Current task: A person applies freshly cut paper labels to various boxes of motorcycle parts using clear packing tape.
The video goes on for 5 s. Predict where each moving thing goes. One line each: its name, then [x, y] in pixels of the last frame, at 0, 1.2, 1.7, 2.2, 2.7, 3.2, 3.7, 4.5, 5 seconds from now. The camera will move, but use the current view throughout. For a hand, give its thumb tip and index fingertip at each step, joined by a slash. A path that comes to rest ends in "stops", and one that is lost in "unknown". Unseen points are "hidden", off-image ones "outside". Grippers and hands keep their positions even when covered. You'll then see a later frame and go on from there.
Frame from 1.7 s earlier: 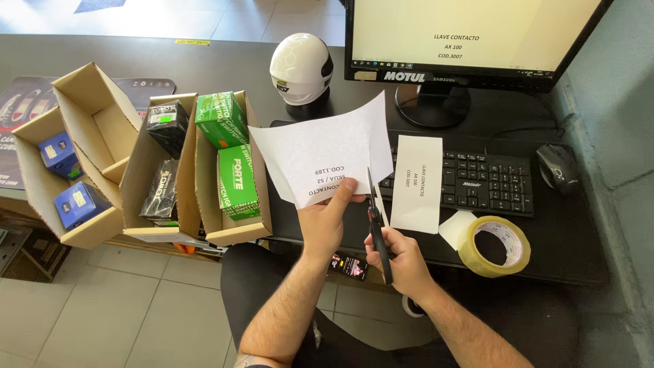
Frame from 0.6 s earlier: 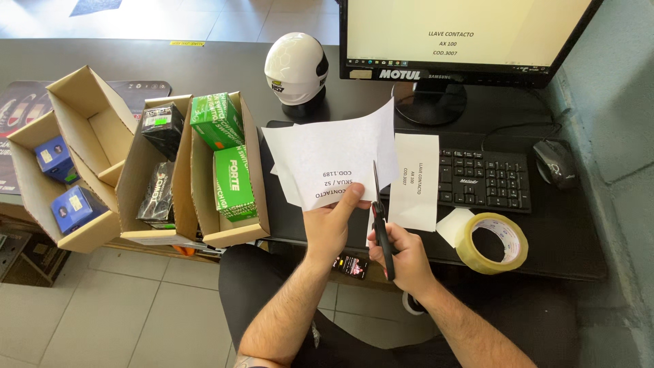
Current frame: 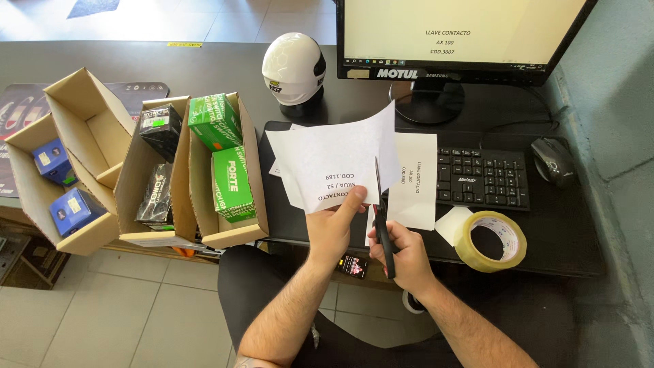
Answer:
paper label printed SKUA / S2 COD.1189: [337, 174] [351, 179] [356, 181] [354, 172] [347, 172] [358, 180] [376, 236] [379, 185] [340, 150]
scissors with black and red handles: [380, 211] [392, 207] [398, 203] [389, 186] [390, 178] [455, 157] [449, 158] [486, 179] [438, 178]
left hand: [365, 195]/[360, 194] [378, 201]/[372, 200] [386, 205]/[380, 201] [378, 195]/[373, 200] [370, 191]/[366, 197] [370, 216]/[365, 200] [353, 258]/[354, 254] [419, 240]/[407, 212] [354, 174]/[354, 175]
right hand: [366, 249]/[372, 244] [374, 239]/[377, 234] [377, 234]/[380, 232] [378, 214]/[378, 229] [380, 209]/[379, 222] [418, 197]/[424, 191] [413, 208]/[423, 197] [431, 194]/[441, 193] [392, 210]/[398, 208]

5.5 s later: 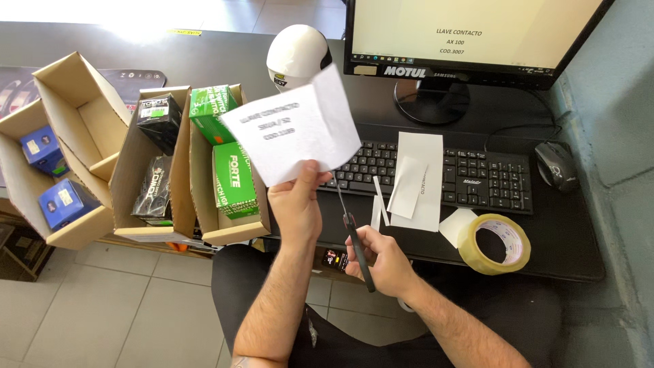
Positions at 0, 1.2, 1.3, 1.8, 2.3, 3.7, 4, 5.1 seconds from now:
paper label printed SKUA / S2 COD.1189: [284, 133] [318, 146] [319, 146] [317, 145] [314, 145] [338, 157] [344, 159] [361, 164]
scissors with black and red handles: [348, 221] [364, 208] [365, 208] [363, 207] [362, 204] [375, 202] [379, 203] [394, 195]
left hand: [314, 165]/[312, 164] [345, 176]/[340, 175] [345, 176]/[341, 175] [343, 174]/[339, 172] [342, 174]/[337, 172] [366, 184]/[363, 186] [367, 187]/[365, 189] [383, 198]/[378, 202]
right hand: [339, 274]/[349, 253] [351, 258]/[357, 240] [352, 258]/[357, 239] [350, 256]/[358, 242] [351, 252]/[361, 244] [363, 240]/[369, 235] [364, 238]/[371, 234] [376, 226]/[382, 228]

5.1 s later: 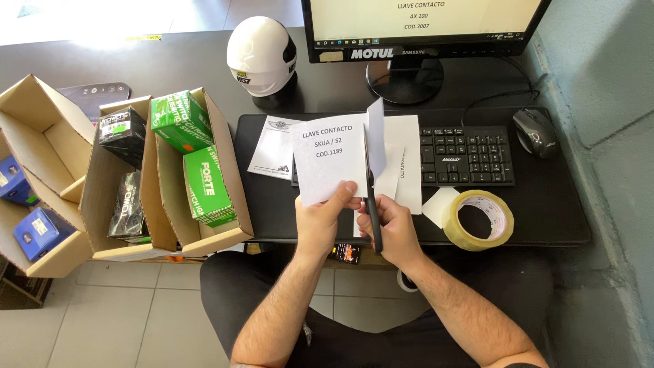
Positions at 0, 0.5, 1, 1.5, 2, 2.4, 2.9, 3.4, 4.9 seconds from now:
paper label printed SKUA / S2 COD.1189: [329, 157] [332, 158] [330, 163] [249, 223] [250, 273] [226, 282] [226, 279] [222, 275] [218, 288]
scissors with black and red handles: [370, 184] [368, 174] [369, 167] [322, 209] [334, 255] [328, 208] [320, 210] stops
open cardboard bin of green Forte boxes: [201, 174] [201, 174] [201, 174] [201, 174] [201, 174] [201, 174] [201, 174] [197, 170] [203, 204]
left hand: [355, 190]/[352, 194] [356, 190]/[353, 194] [353, 188]/[350, 192] [263, 254]/[270, 256] [253, 302]/[259, 299] [236, 303]/[236, 297] [235, 299]/[235, 292] [235, 294]/[237, 288] [225, 292]/[233, 276]
right hand: [354, 219]/[361, 218] [356, 210]/[360, 216] [357, 203]/[361, 212] [353, 242]/[352, 218] [363, 279]/[352, 258] [353, 236]/[350, 215] [333, 232]/[337, 224] [228, 253]/[223, 240] [218, 293]/[226, 286]

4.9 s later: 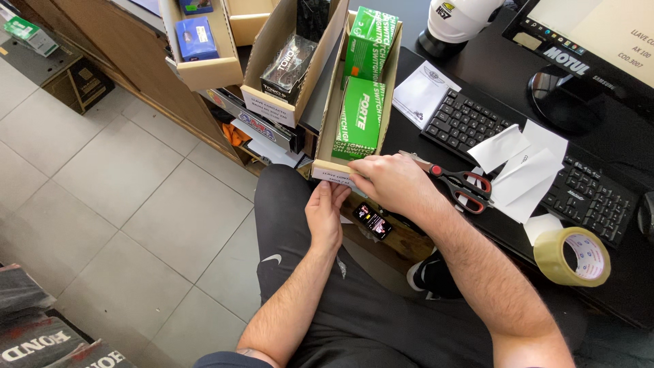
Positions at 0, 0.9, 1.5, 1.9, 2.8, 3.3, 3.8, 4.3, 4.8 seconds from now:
paper label printed SKUA / S2 COD.1189: [334, 179] [336, 178] [339, 181] [368, 197] [510, 186] [496, 102] [495, 101] [453, 71] [474, 90]
scissors with black and red handles: [436, 171] [436, 171] [436, 171] [436, 171] [436, 171] [437, 173] [433, 171] [460, 172] [441, 182]
left hand: [326, 187]/[335, 179] [331, 186]/[332, 185] [329, 191]/[331, 188] [359, 210]/[364, 207] [504, 213]/[502, 182] [500, 122]/[489, 124] [496, 121]/[486, 119] [453, 95]/[445, 93] [479, 111]/[467, 110]
right hand: [354, 180]/[358, 180] [355, 179]/[358, 177] [357, 180]/[355, 173] [400, 227]/[407, 171] [546, 198]/[551, 196] [478, 203]/[483, 190] [472, 199]/[479, 186] [466, 215]/[467, 190] [448, 230]/[439, 210]

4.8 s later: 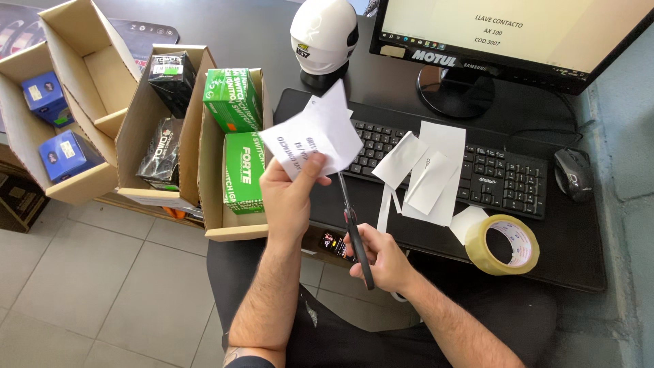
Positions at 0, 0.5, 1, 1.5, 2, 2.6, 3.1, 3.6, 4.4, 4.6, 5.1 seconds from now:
paper label printed SKUA / S2 COD.1189: [309, 141] [326, 150] [326, 149] [329, 150] [327, 150] [325, 151] [337, 160] [328, 165] [333, 169] [336, 171] [343, 176]
scissors with black and red handles: [348, 214] [358, 212] [356, 211] [357, 211] [357, 211] [355, 209] [360, 208] [356, 208] [359, 207] [361, 207] [366, 204]
left hand: [320, 160]/[313, 160] [339, 167]/[331, 166] [344, 168]/[335, 166] [337, 163]/[335, 171] [335, 162]/[334, 171] [331, 163]/[331, 171] [342, 169]/[339, 178] [336, 170]/[333, 177] [345, 173]/[339, 177] [347, 174]/[340, 181] [355, 179]/[348, 187]
right hand: [346, 277]/[346, 249] [354, 261]/[353, 245] [351, 262]/[351, 245] [350, 259]/[351, 243] [350, 257]/[352, 245] [347, 253]/[351, 248] [348, 253]/[353, 245] [348, 252]/[352, 245] [349, 250]/[354, 244] [349, 249]/[355, 243] [352, 245]/[358, 240]

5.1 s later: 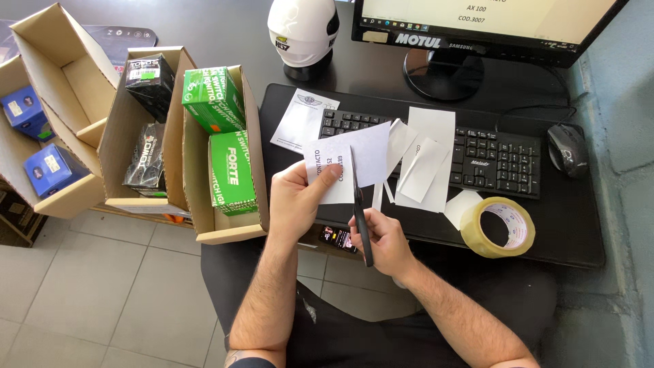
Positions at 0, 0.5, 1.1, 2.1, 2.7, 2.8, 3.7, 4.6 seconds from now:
paper label printed SKUA / S2 COD.1189: [329, 170] [335, 169] [337, 163] [335, 208] [357, 208] [355, 208] [350, 209] [356, 215]
scissors with black and red handles: [358, 196] [361, 190] [364, 173] [573, 184] [564, 222] [562, 222] [556, 224] [556, 224]
paper label printed AX 100 COD.3007: [426, 159] [426, 159] [426, 159] [426, 159] [426, 159] [426, 159] [448, 145] [451, 148]
long white paper offcut: [421, 170] [421, 170] [421, 170] [421, 170] [421, 170] [421, 170] [454, 152] [458, 148]
short rectangular white paper offcut: hidden [378, 157] hidden [349, 155] stops
thin white paper strip: [377, 196] [377, 196] [377, 196] [377, 196] [377, 196] [377, 196] [417, 181] [425, 178]
left hand: [342, 172]/[335, 181] [351, 172]/[344, 182] [346, 168]/[340, 173] [335, 211]/[328, 209] [351, 215]/[349, 196] [351, 215]/[348, 194] [340, 207]/[343, 178] [348, 214]/[339, 201]
right hand: [345, 239]/[351, 233] [350, 231]/[354, 228] [356, 213]/[357, 220] [595, 230]/[599, 214] [591, 261]/[599, 246] [590, 257]/[598, 244] [416, 217]/[417, 201] [356, 192]/[355, 187]

